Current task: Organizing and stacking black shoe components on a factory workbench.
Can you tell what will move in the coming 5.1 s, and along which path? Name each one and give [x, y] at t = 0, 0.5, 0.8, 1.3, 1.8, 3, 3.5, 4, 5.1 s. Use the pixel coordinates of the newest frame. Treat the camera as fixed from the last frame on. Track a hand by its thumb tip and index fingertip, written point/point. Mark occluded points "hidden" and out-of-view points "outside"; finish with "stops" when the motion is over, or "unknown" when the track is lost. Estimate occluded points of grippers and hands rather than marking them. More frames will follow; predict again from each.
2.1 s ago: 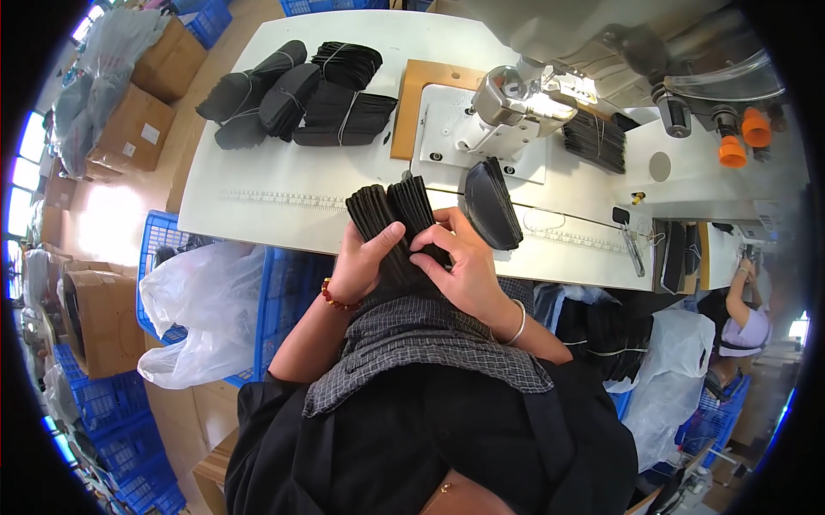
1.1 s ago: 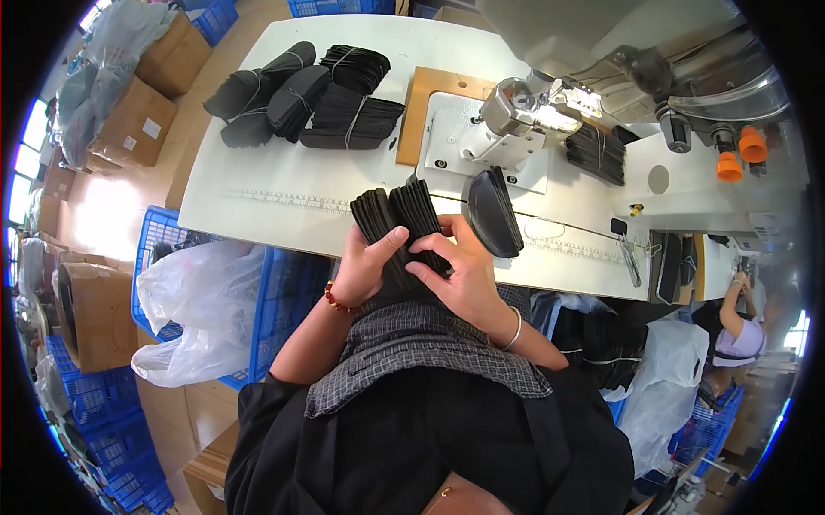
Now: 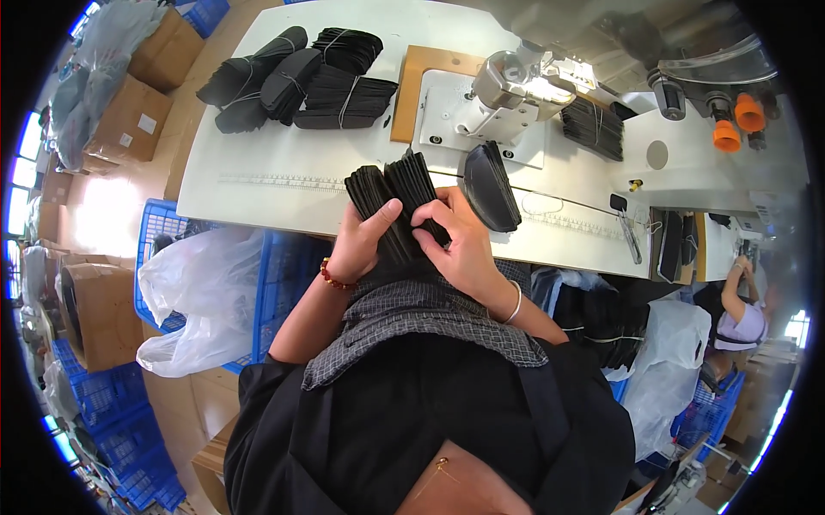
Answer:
right hand: [417, 235]/[417, 222] [413, 241]/[415, 223] [406, 240]/[412, 224] [406, 245]/[410, 228] [408, 244]/[407, 231] [406, 246]/[405, 235] [401, 245]/[407, 232] stops

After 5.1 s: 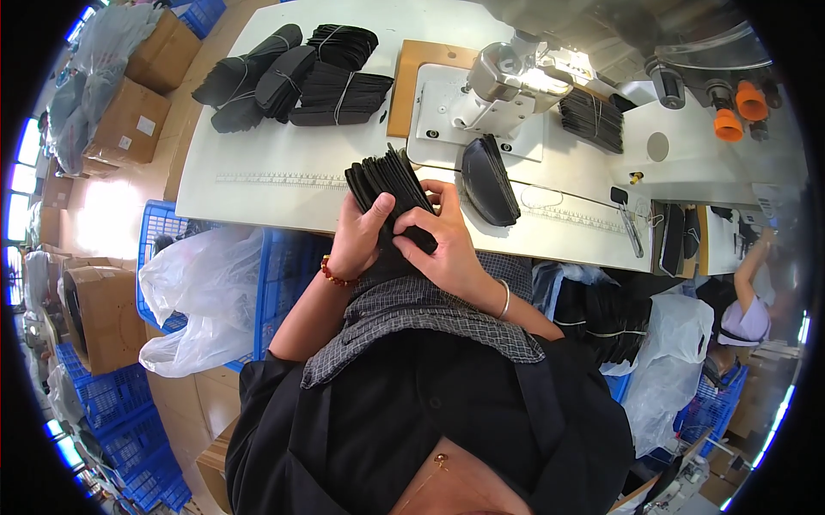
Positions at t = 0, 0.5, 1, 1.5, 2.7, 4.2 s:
thick stack of black shoe pieces: [391, 193] [393, 193] [393, 193] [394, 194] [400, 182] [487, 203]
single black crescent piece: hidden hidden hidden [357, 185] [303, 162] hidden
left hand: [387, 194]/[394, 180] [375, 188]/[392, 177] [373, 186]/[392, 177] [374, 185]/[395, 178] [318, 171]/[296, 125] [446, 211]/[487, 178]
right hand: [397, 244]/[402, 231] [402, 242]/[402, 229] [397, 244]/[400, 230] [403, 239]/[400, 230] [414, 218]/[420, 182] [677, 422]/[670, 405]

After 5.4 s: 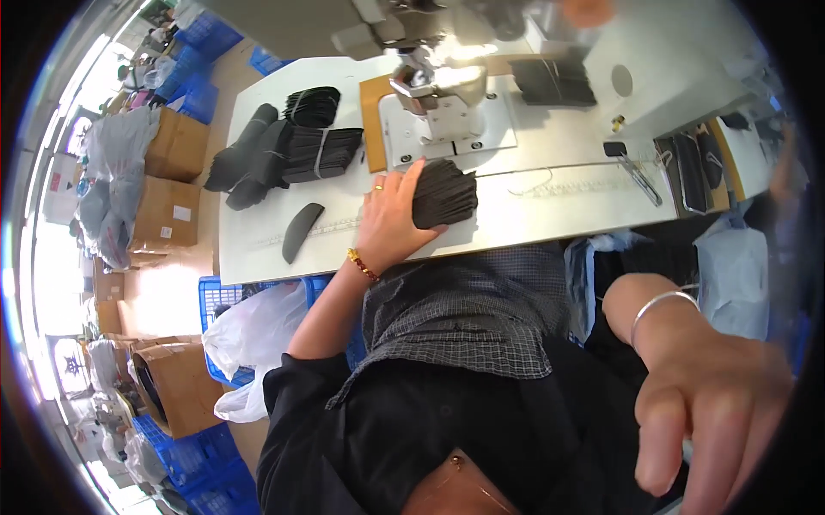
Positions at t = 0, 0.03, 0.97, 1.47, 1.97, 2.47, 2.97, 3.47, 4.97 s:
thick stack of black shoe pieces: [441, 194] [441, 195] [449, 195] [445, 198] [446, 198] [456, 199] [445, 205] [456, 206] [377, 209]
white tie string: [532, 184] [532, 184] [532, 184] [532, 184] [532, 184] [532, 184] [532, 184] [532, 184] [441, 220]
left hand: [438, 229]/[420, 159] [437, 229]/[419, 159] [452, 226]/[425, 164] [447, 229]/[420, 168] [445, 229]/[419, 166] [450, 237]/[446, 163] [447, 242]/[433, 164] [444, 248]/[438, 181] [384, 247]/[388, 185]

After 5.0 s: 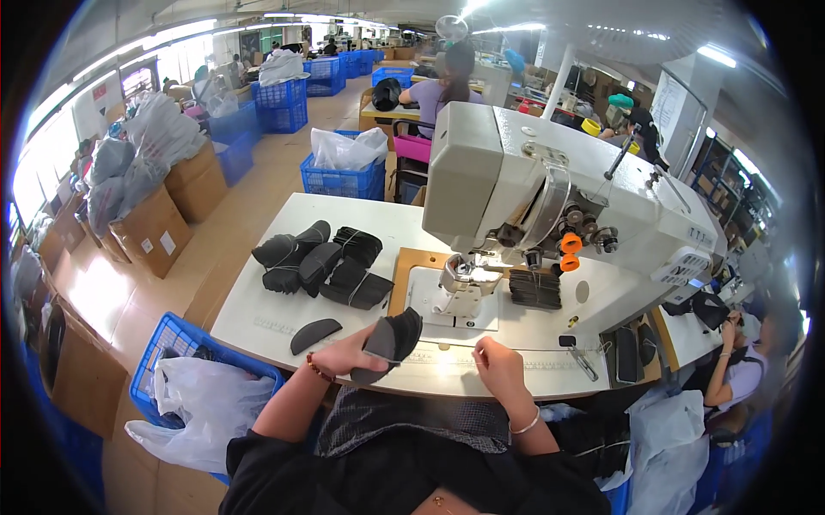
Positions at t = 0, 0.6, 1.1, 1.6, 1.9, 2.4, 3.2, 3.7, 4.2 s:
thick stack of black shoe pieces: [388, 342] [354, 355] [427, 362] [456, 357] [477, 358] [520, 327] stops
white tie string: [432, 364] [425, 380] [436, 360] [457, 358] [482, 359] [521, 328] stops
left hand: [391, 369]/[400, 329] [322, 379]/[384, 347] [420, 394]/[429, 344] [449, 379]/[450, 340] [454, 384]/[471, 344] [434, 391]/[443, 369] [435, 384]/[437, 375] [336, 300]/[338, 294] [335, 286]/[360, 262]
right hand: [467, 356]/[473, 355] [486, 370]/[484, 373] [449, 396]/[433, 358] [459, 389]/[475, 349] [477, 390]/[497, 337] [521, 307]/[532, 294] [532, 268]/[535, 269] [343, 419]/[344, 413] [357, 414]/[364, 408]

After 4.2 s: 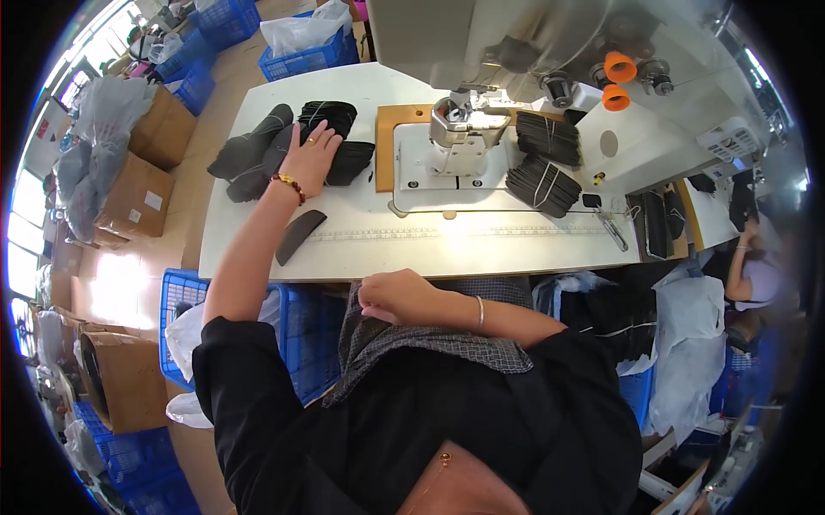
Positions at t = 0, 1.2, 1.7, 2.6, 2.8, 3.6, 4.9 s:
bundle of black shoe pieces: [339, 161] [398, 237] [302, 272] [285, 348] [264, 347] [291, 326] [311, 285]
white tie string: hidden [390, 243] [319, 281] [305, 292] [399, 221] [435, 203] [435, 203]
left hand: [315, 170]/[338, 135] [391, 254]/[409, 238] [307, 301]/[311, 268] [248, 368]/[279, 320] [238, 371]/[276, 323] [285, 353]/[305, 319] [319, 308]/[290, 254]
right hand: [366, 315]/[372, 306] [419, 244]/[419, 239] [355, 282]/[360, 281] [311, 269]/[316, 276] [381, 228]/[383, 236] [303, 329]/[296, 320] [354, 322]/[351, 317]

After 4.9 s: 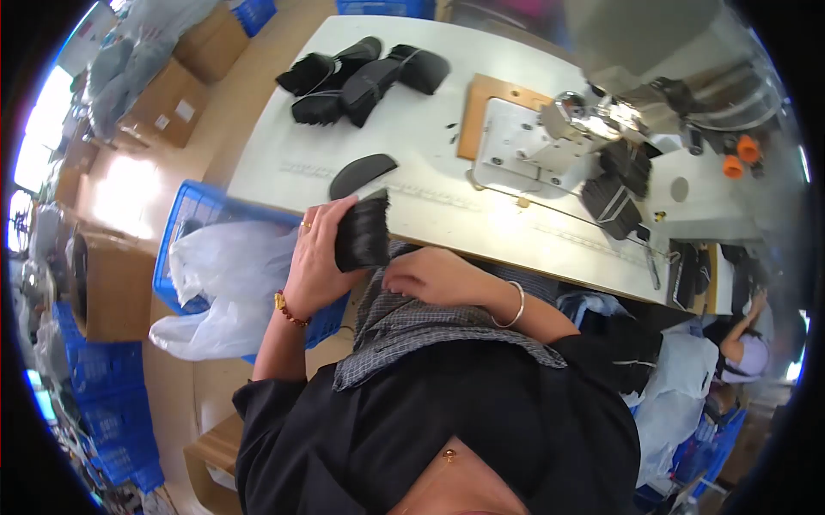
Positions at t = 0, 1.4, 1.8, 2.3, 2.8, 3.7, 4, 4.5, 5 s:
bundle of black shoe pieces: [361, 233] [473, 216] [464, 212] [455, 202] [448, 197] [447, 203] [449, 206] [460, 226] [474, 208]
left hand: [363, 260]/[351, 193] [449, 241]/[484, 171] [439, 233]/[483, 168] [423, 227]/[468, 152] [430, 229]/[461, 150] [434, 187]/[433, 159] [431, 190]/[431, 166] [441, 206]/[443, 177] [470, 208]/[487, 193]
right hand: [396, 284]/[391, 277] [511, 213]/[515, 205] [504, 211]/[507, 210] [408, 291]/[405, 286] [439, 231]/[471, 159] [465, 240]/[466, 170] [461, 241]/[468, 169] [479, 228]/[458, 197] [513, 215]/[516, 179]

